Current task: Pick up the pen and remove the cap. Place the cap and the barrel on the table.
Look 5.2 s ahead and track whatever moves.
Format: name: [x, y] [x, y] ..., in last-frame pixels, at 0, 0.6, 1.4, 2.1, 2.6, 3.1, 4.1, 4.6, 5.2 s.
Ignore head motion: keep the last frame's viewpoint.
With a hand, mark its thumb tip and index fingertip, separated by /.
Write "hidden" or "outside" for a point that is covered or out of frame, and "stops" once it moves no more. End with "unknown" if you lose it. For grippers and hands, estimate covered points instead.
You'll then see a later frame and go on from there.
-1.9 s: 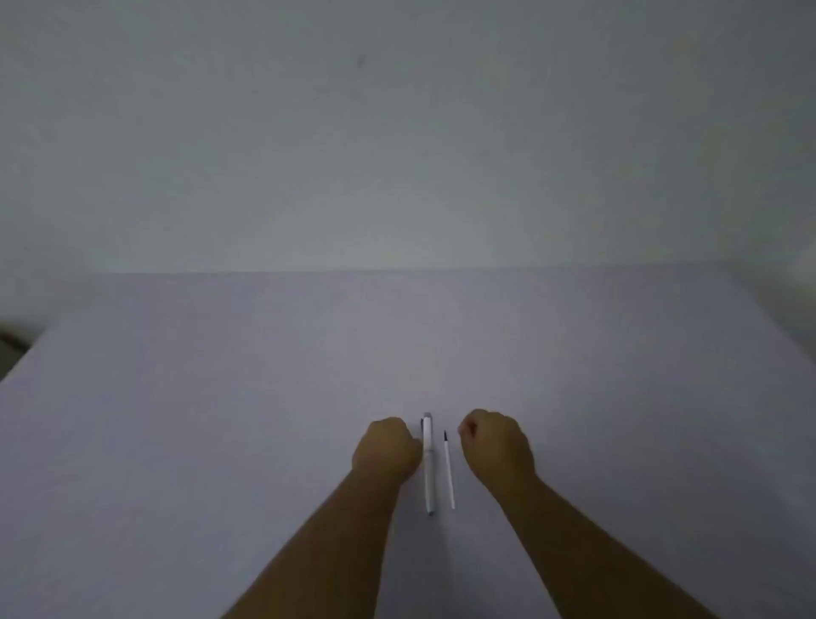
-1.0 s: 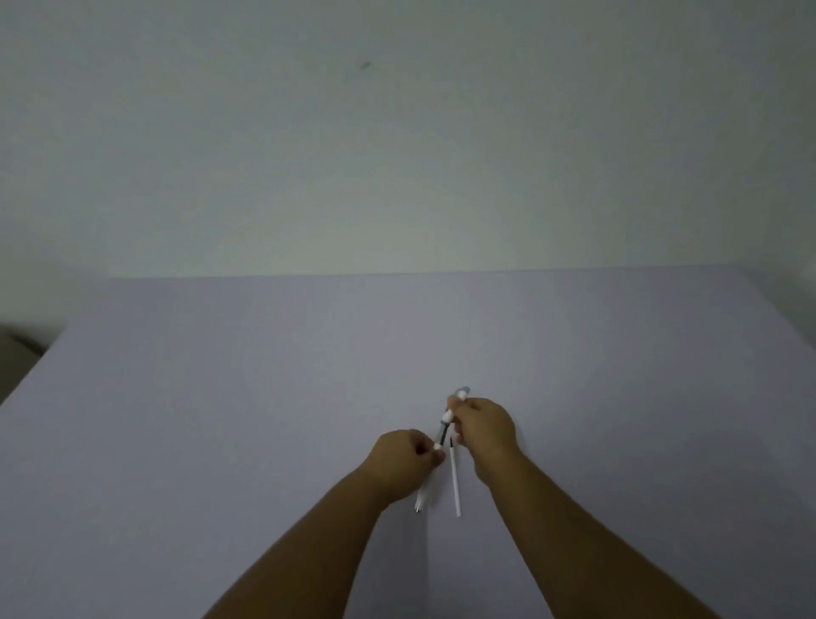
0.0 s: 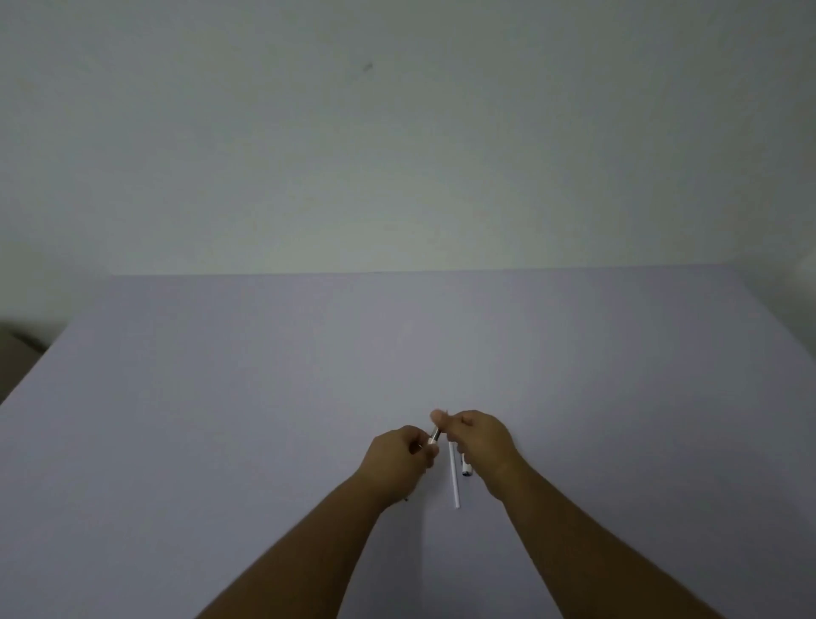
white pen barrel: [420, 471] [411, 453] [412, 443] [413, 444] [410, 440] [413, 440] [408, 436] [400, 445] [409, 453]
silver pen grip section: [440, 428] [439, 416] [440, 430] [441, 433] [444, 426] [443, 429] [462, 381] [482, 456] [476, 451]
clear refill with dark ink: hidden hidden hidden hidden hidden hidden [435, 410] [416, 416] [424, 426]
left hand: [432, 436]/[432, 452] [426, 420]/[440, 438] [421, 429]/[424, 439] [420, 432]/[424, 442] [419, 426]/[423, 436] [421, 426]/[425, 437] [421, 417]/[436, 423] [406, 427]/[422, 429] [416, 434]/[430, 434]
right hand: [435, 408]/[443, 437] [438, 400]/[433, 412] [436, 432]/[434, 425] [433, 424]/[437, 430] [439, 435]/[437, 423] [437, 429]/[438, 430] [457, 380]/[454, 377] [480, 455]/[483, 468] [488, 447]/[482, 462]

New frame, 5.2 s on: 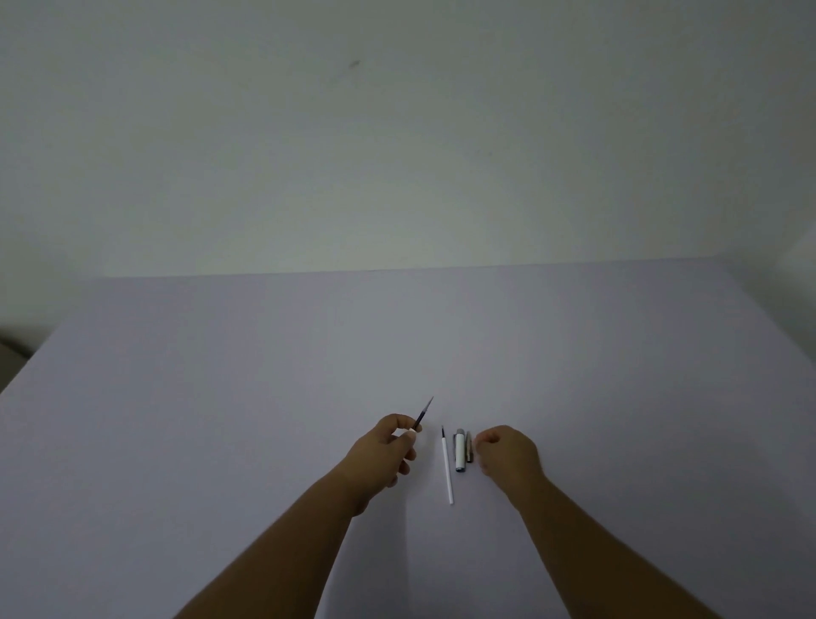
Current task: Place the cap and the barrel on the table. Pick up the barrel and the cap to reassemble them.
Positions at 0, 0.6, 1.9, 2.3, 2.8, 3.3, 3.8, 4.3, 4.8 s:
white pen barrel: [402, 451] [421, 458] [396, 464] [383, 468] [377, 465] [401, 460] [410, 466] [400, 471] [400, 466]
silver pen grip section: [469, 447] [469, 447] [469, 447] [469, 447] [469, 447] [469, 447] [469, 447] [471, 445] [464, 402]
clear refill with dark ink: [417, 422] [493, 431] [489, 457] hidden hidden hidden [487, 454] stops
white refill with black tip: [446, 466] [446, 466] [446, 466] [444, 469] [418, 413] [431, 418] [423, 435] [413, 439] [414, 435]
left hand: [408, 431]/[422, 431] [428, 438]/[434, 444] [404, 445]/[406, 441] [393, 447]/[394, 443] [387, 452]/[391, 444] [409, 444]/[416, 441] [420, 447]/[426, 436] [411, 453]/[416, 442] [411, 447]/[416, 439]
right hand: [481, 443]/[475, 457] [497, 416]/[494, 433] [490, 426]/[492, 435] [444, 433]/[446, 429] [431, 392]/[427, 403] [447, 397]/[443, 409] [481, 418]/[482, 435] [477, 434]/[481, 447] [467, 398]/[465, 410]

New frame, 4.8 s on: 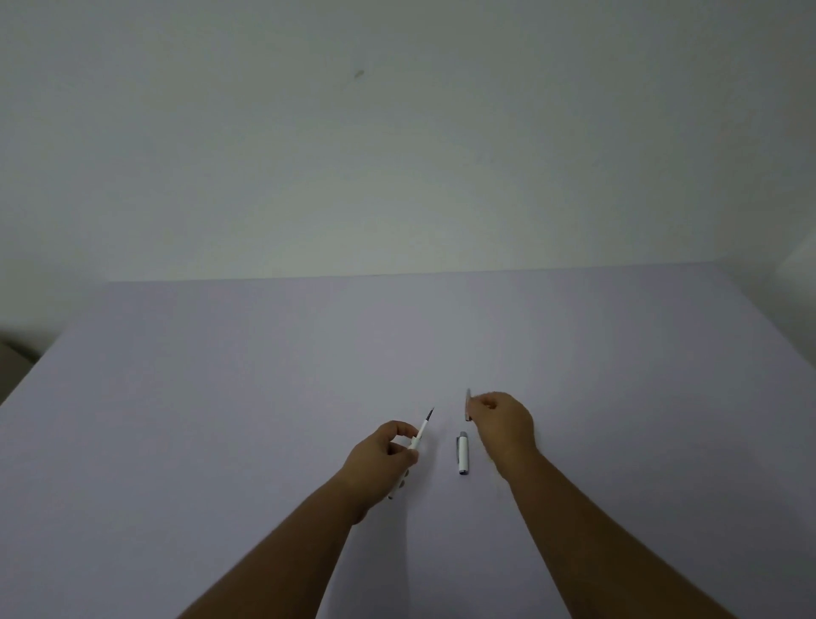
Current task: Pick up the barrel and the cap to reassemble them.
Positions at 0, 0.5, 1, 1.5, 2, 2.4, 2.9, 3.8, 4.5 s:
white pen barrel: [404, 467] [409, 457] [409, 454] [409, 435] [400, 419] [411, 414] [413, 415] [413, 410] [412, 403]
silver pen grip section: [468, 405] [447, 388] [432, 409] [437, 398] [427, 381] [444, 387] [446, 388] [445, 384] [445, 375]
left hand: [415, 449]/[420, 440] [419, 438]/[425, 429] [421, 436]/[422, 431] [419, 415]/[422, 416] [410, 399]/[414, 400] [421, 397]/[425, 403] [424, 395]/[426, 405] [424, 392]/[426, 402] [423, 385]/[427, 393]
right hand: [470, 400]/[468, 413] [448, 388]/[444, 388] [432, 407]/[427, 400] [417, 387]/[434, 406] [420, 372]/[416, 379] [432, 371]/[437, 391] [438, 380]/[437, 391] [435, 369]/[438, 389] [435, 361]/[434, 379]

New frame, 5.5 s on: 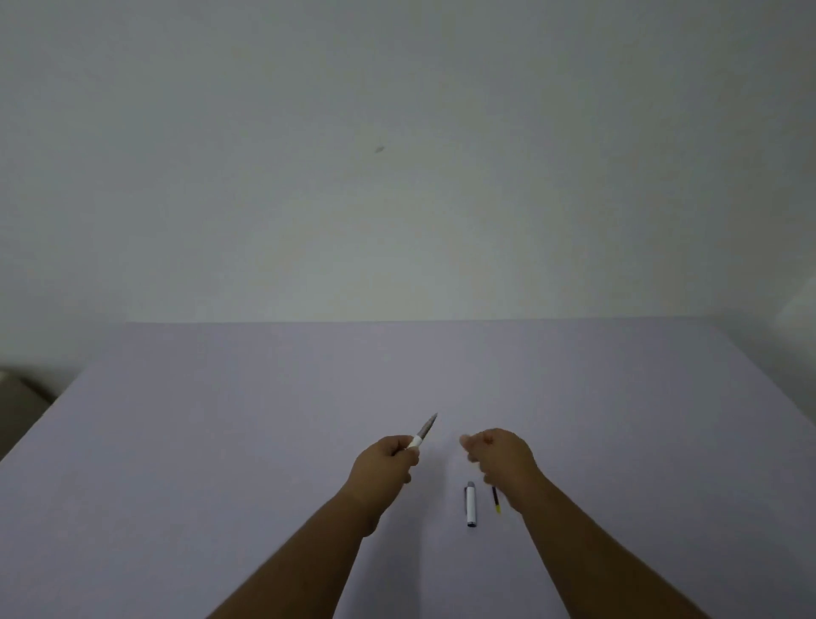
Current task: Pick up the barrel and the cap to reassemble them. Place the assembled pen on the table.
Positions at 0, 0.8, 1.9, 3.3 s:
white pen barrel: [402, 462] [419, 492] [422, 489] [437, 528]
white pen cap with clip: [471, 504] [449, 400] [433, 427] [434, 474]
clear refill with dark ink: [497, 505] [497, 505] [497, 505] [459, 510]
left hand: [413, 449]/[420, 445] [429, 477]/[429, 473] [432, 471]/[432, 468] [437, 506]/[430, 503]
right hand: [462, 435]/[467, 451] [448, 389]/[446, 389] [429, 418]/[426, 423] [460, 499]/[456, 493]

